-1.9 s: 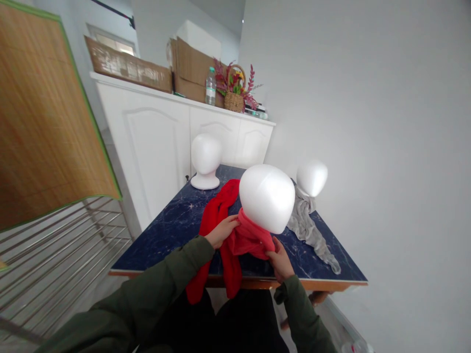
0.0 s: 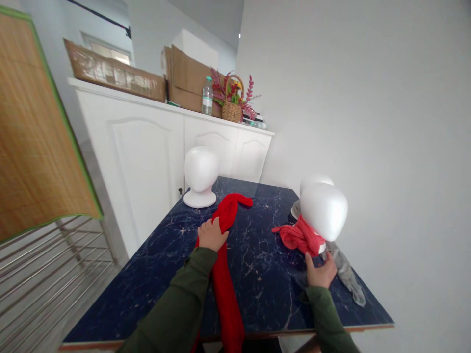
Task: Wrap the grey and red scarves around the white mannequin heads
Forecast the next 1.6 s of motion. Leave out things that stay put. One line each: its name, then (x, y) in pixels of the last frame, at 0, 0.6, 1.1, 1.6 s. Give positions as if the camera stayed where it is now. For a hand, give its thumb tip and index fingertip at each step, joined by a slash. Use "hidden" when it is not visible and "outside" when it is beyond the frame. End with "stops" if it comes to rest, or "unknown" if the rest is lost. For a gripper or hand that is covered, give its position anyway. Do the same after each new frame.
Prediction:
bright red scarf: (220, 240) (240, 263) (246, 259) (243, 244)
left hand: (227, 232)/(219, 219) (252, 257)/(259, 253) (200, 207)/(190, 200) (207, 194)/(189, 186)
right hand: (306, 254)/(326, 251) (255, 239)/(245, 242) (255, 243)/(254, 250) (249, 243)/(246, 251)

